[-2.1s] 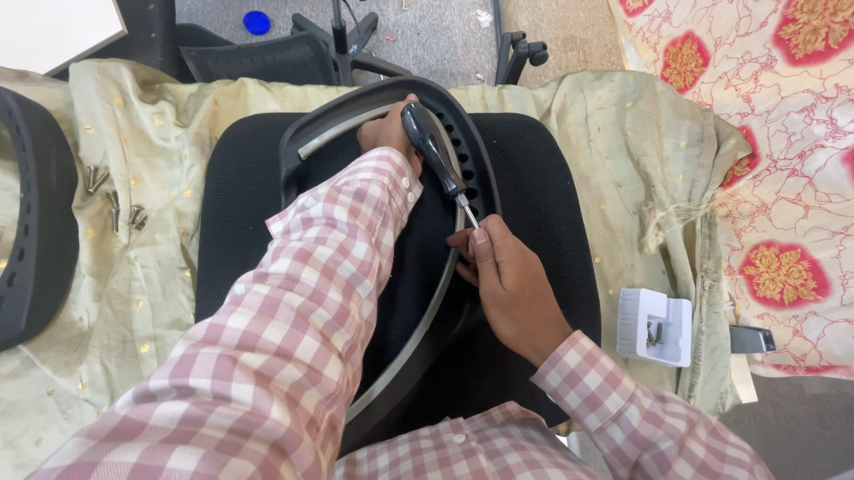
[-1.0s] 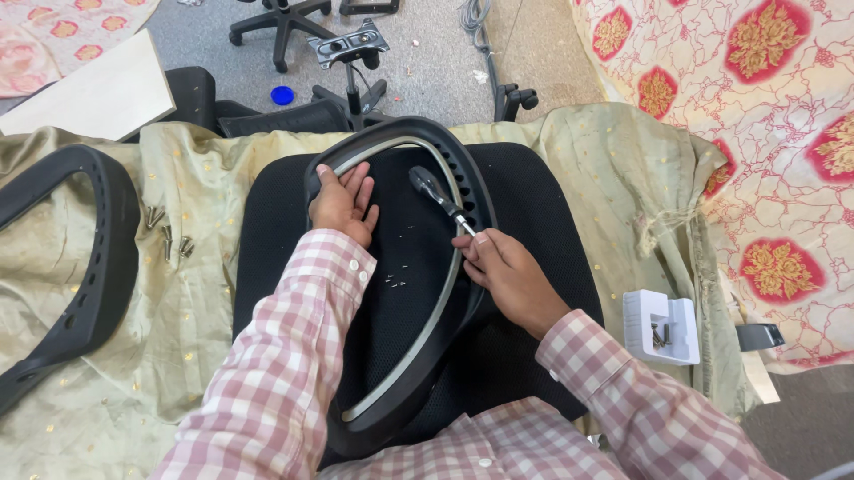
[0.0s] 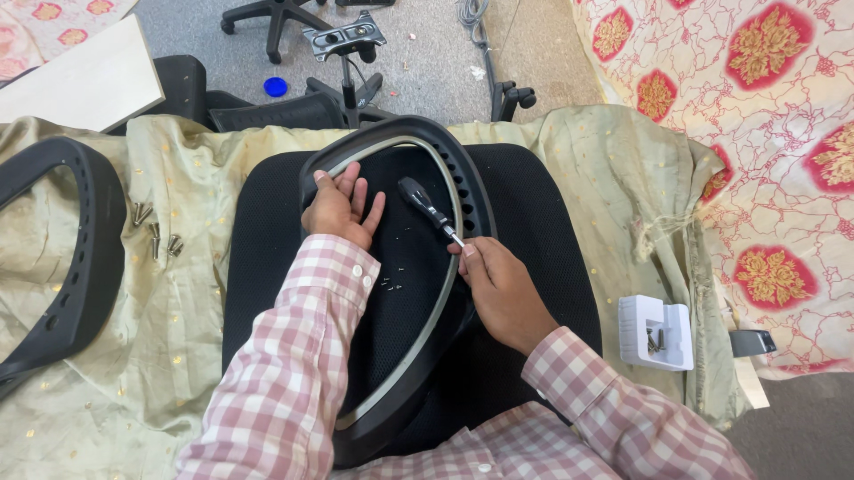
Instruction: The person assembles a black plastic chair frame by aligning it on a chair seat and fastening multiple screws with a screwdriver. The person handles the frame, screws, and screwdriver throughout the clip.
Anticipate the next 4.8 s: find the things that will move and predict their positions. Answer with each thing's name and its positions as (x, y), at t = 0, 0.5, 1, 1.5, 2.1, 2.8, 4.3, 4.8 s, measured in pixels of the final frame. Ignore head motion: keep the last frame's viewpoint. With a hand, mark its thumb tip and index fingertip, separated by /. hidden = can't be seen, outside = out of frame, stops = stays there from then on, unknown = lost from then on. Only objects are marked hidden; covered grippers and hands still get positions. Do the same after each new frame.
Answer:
black plastic armrest frame with holes: (472, 229) (471, 232) (472, 235) (472, 236) (467, 251) (470, 239) (72, 196) (318, 188)
black-handled screwdriver: (439, 220) (439, 223) (438, 225) (437, 229) (586, 245) hidden (526, 254) (598, 271)
left hand: (318, 173)/(350, 168) (323, 179)/(317, 166) (367, 252)/(331, 181) (426, 377)/(434, 302) (447, 377)/(435, 290) (438, 396)/(425, 294) (152, 338)/(165, 318) (337, 322)/(338, 297)
right hand: (465, 248)/(451, 256) (466, 252)/(454, 256) (466, 251)/(452, 259) (467, 257)/(454, 257) (551, 278)/(533, 286) (458, 292)/(467, 301) (533, 286)/(518, 305) (579, 304)/(556, 322)

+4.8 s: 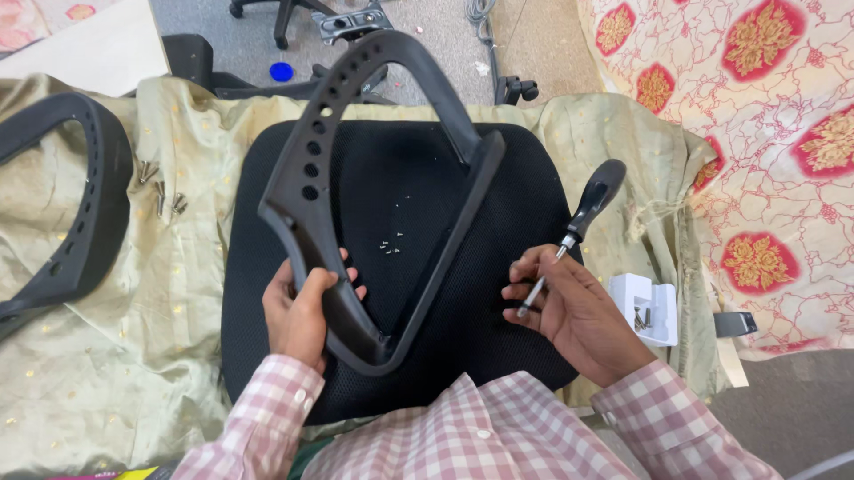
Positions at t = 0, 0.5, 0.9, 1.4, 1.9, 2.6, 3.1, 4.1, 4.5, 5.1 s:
black plastic armrest frame with holes: (315, 147) (374, 163) (376, 165) (360, 167) (377, 161) stops
black-handled screwdriver: (576, 229) (492, 256) (455, 252) (483, 219) (488, 228) (494, 242) (499, 242) (513, 238) (508, 256) (505, 246)
small metal screw: hidden hidden (390, 246) (368, 227) (372, 238) (383, 274) (391, 278) (400, 273) (405, 286) (409, 285)
left hand: (330, 273)/(331, 253) (347, 270)/(355, 257) (348, 275)/(353, 258) (339, 268)/(291, 223) (369, 244)/(375, 235) (380, 280)/(382, 275) (386, 284)/(388, 276) (399, 284)/(400, 274) (405, 297)/(406, 286) (409, 298)/(404, 291)
right hand: (559, 261)/(537, 278) (426, 245)/(403, 246) (410, 242)/(415, 242) (430, 213)/(426, 226) (432, 222)/(431, 235) (430, 247)/(426, 260) (433, 250)/(433, 266) (455, 242)/(440, 258) (431, 287)/(427, 282) (434, 277)/(436, 278)

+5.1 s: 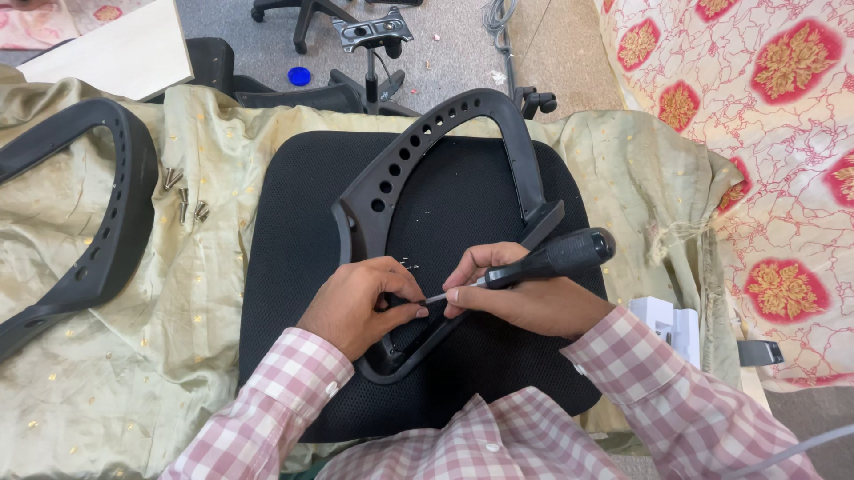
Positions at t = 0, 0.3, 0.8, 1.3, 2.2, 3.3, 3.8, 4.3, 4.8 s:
black plastic armrest frame with holes: (395, 169) (395, 169) (395, 169) (395, 169) (388, 178) (382, 176) stops
black-handled screwdriver: (523, 269) (515, 274) (503, 252) (483, 236) (479, 206) (397, 263) (391, 266) (385, 266) (354, 258)
small metal screw: (423, 303) (426, 296) (431, 283) (423, 285) (390, 240) (341, 301) (338, 301) (340, 302) (332, 304)
left hand: (422, 316)/(418, 308) (425, 315)/(420, 307) (432, 296)/(427, 288) (421, 298)/(418, 289) (360, 257)/(318, 251) (350, 302)/(353, 285) stops
right hand: (449, 297)/(451, 298) (436, 293)/(429, 274) (475, 230)/(517, 151) (494, 229)/(496, 187) (489, 203)/(500, 166) (391, 276)/(390, 235) (382, 283)/(379, 245) (374, 285)/(373, 242) (373, 266)/(342, 210)

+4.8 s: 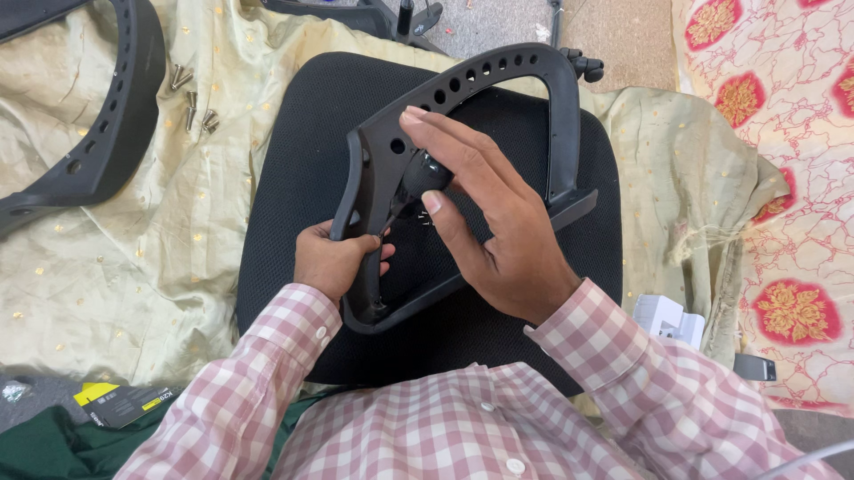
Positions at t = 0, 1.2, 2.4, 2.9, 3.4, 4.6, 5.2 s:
black-handled screwdriver: (414, 189) (414, 182) (414, 172) (409, 189) (413, 188) (426, 168) (430, 185)
right hand: (428, 203)/(417, 128) (427, 196)/(433, 162) (411, 178)/(419, 142) (425, 218)/(434, 181) (403, 211)/(430, 175) (410, 186)/(454, 156) (411, 201)/(440, 140)

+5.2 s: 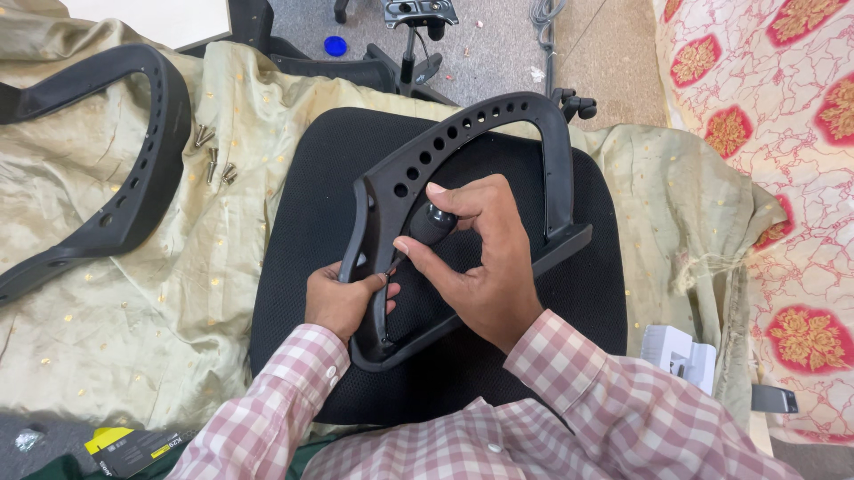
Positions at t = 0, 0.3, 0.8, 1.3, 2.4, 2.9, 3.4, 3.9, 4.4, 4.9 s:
black-handled screwdriver: (424, 229) (414, 221) (385, 227) (386, 226) (388, 224) (399, 221) (409, 217) (423, 218) (392, 219) (398, 221)
right hand: (408, 245)/(431, 189) (406, 246)/(421, 171) (396, 251)/(384, 182) (389, 252)/(384, 181) (382, 261)/(386, 187) (382, 252)/(393, 179) (399, 256)/(408, 177) (415, 240)/(409, 175) (386, 247)/(387, 169) (385, 258)/(404, 175)

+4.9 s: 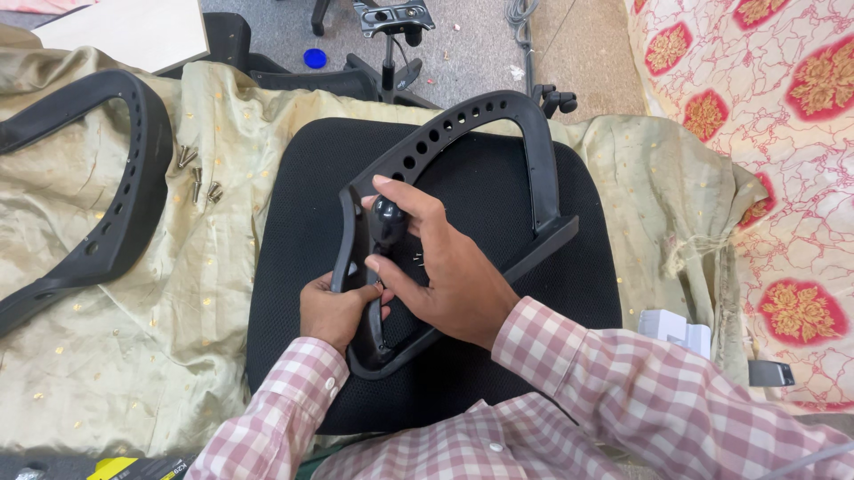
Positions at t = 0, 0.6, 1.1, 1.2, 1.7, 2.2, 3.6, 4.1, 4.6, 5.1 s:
black-handled screwdriver: (386, 231) (454, 203) (501, 231) (497, 234) (488, 247) (514, 232) (545, 240) (547, 245) (546, 246) (553, 245)
small metal screw: hidden hidden (425, 268) (425, 268) (425, 268) (425, 263) (447, 282) (448, 287) (446, 285) (455, 292)
left hand: (379, 285)/(377, 278) (380, 288)/(380, 278) (385, 291)/(370, 280) (382, 291)/(353, 265) (394, 291)/(374, 234) (428, 276)/(422, 260) (450, 292)/(446, 279) (449, 298)/(447, 284) (450, 298)/(444, 283) (458, 302)/(453, 290)
right hand: (375, 267)/(388, 185) (437, 216)/(481, 149) (493, 235)/(545, 199) (488, 240)/(539, 205) (480, 255)/(529, 218) (504, 237)/(569, 206) (543, 238)/(618, 187) (545, 242)/(616, 190) (552, 241)/(626, 193) (560, 236)/(628, 189)

